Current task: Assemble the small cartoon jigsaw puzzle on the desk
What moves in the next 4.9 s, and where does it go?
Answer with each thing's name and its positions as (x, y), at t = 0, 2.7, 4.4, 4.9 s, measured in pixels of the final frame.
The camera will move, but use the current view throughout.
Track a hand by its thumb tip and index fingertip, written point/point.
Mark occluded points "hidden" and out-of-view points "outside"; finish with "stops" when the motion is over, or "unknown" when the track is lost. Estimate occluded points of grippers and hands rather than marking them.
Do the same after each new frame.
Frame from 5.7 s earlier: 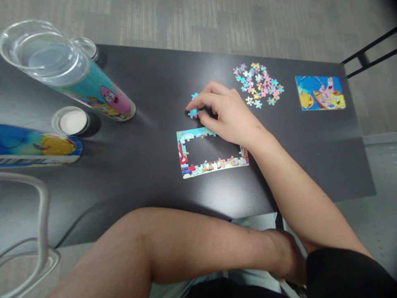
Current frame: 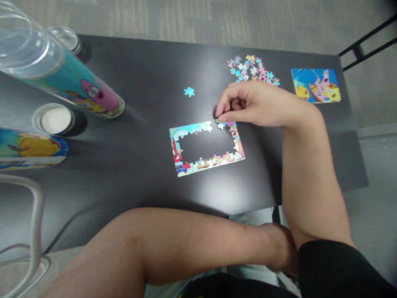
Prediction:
turquoise puzzle piece: (189, 92) (214, 119) (211, 126) (211, 124)
left hand: (278, 261)/(285, 268) (264, 244)/(268, 236) unknown
right hand: (213, 128)/(219, 120) (208, 125)/(214, 114) (205, 130)/(211, 118) (202, 129)/(212, 116)

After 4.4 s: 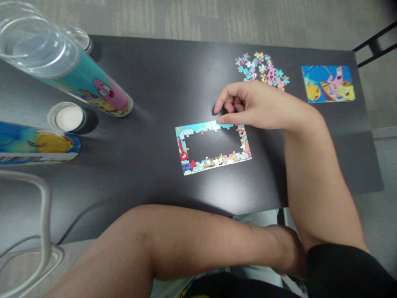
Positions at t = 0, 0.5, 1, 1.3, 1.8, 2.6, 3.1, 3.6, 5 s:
pale blue and white puzzle piece: hidden hidden (260, 94) (260, 94) (263, 95) (265, 105) (217, 119) (188, 138) (190, 139)
right hand: (211, 129)/(217, 116) (209, 127)/(219, 115) (281, 64)/(283, 68) (258, 98)/(263, 91) (261, 102)/(261, 97) (259, 115)/(264, 107) (213, 126)/(219, 122) (185, 138)/(188, 137) (185, 134)/(189, 129)

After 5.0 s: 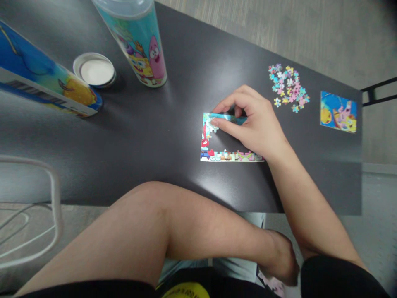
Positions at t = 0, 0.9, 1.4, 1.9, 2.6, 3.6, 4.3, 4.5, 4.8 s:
light blue patterned puzzle piece: hidden hidden (266, 89) (261, 97) (260, 103) (268, 102) (227, 137) (220, 142) (216, 137)
left hand: (271, 265)/(278, 266) (261, 270)/(261, 277) (261, 269)/(252, 270) (256, 269)/(248, 266) (258, 273)/(251, 275) (261, 273)/(255, 280) (271, 277)/(263, 288) stops
right hand: (209, 121)/(212, 118) (313, 65)/(310, 69) (266, 96)/(264, 89) (263, 102)/(262, 99) (258, 108)/(265, 106) (258, 109)/(260, 104) (226, 137)/(221, 136) (224, 140)/(213, 140) (215, 138)/(211, 131)

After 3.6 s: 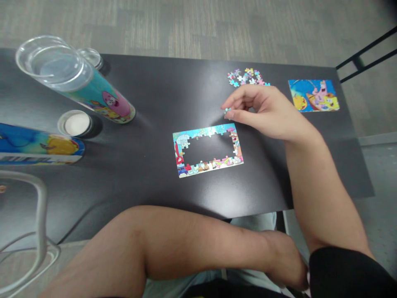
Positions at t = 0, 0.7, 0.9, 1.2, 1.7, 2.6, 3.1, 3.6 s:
light blue patterned puzzle piece: (226, 111) (197, 152) (193, 157) (189, 154) (187, 154) stops
left hand: (284, 279)/(279, 289) (294, 282)/(287, 297) (296, 283)/(289, 297) (296, 282)/(288, 296) (295, 284)/outside (291, 283)/(286, 296) (281, 246)/(286, 249) (279, 269)/(270, 266)
right hand: (219, 120)/(222, 114) (195, 152)/(192, 152) (196, 154)/(188, 156) (188, 154)/(185, 149) (187, 152)/(187, 150) (205, 110)/(214, 115) (250, 86)/(249, 69) (221, 102)/(225, 74)

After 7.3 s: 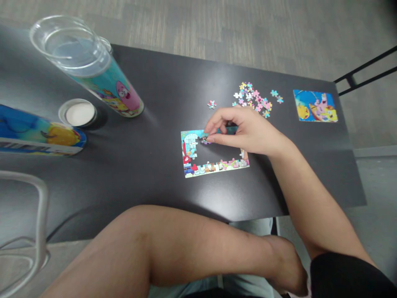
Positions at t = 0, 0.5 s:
left hand: (286, 289)/(274, 287) (282, 292)/outside
right hand: (205, 143)/(208, 138) (201, 139)/(199, 131)

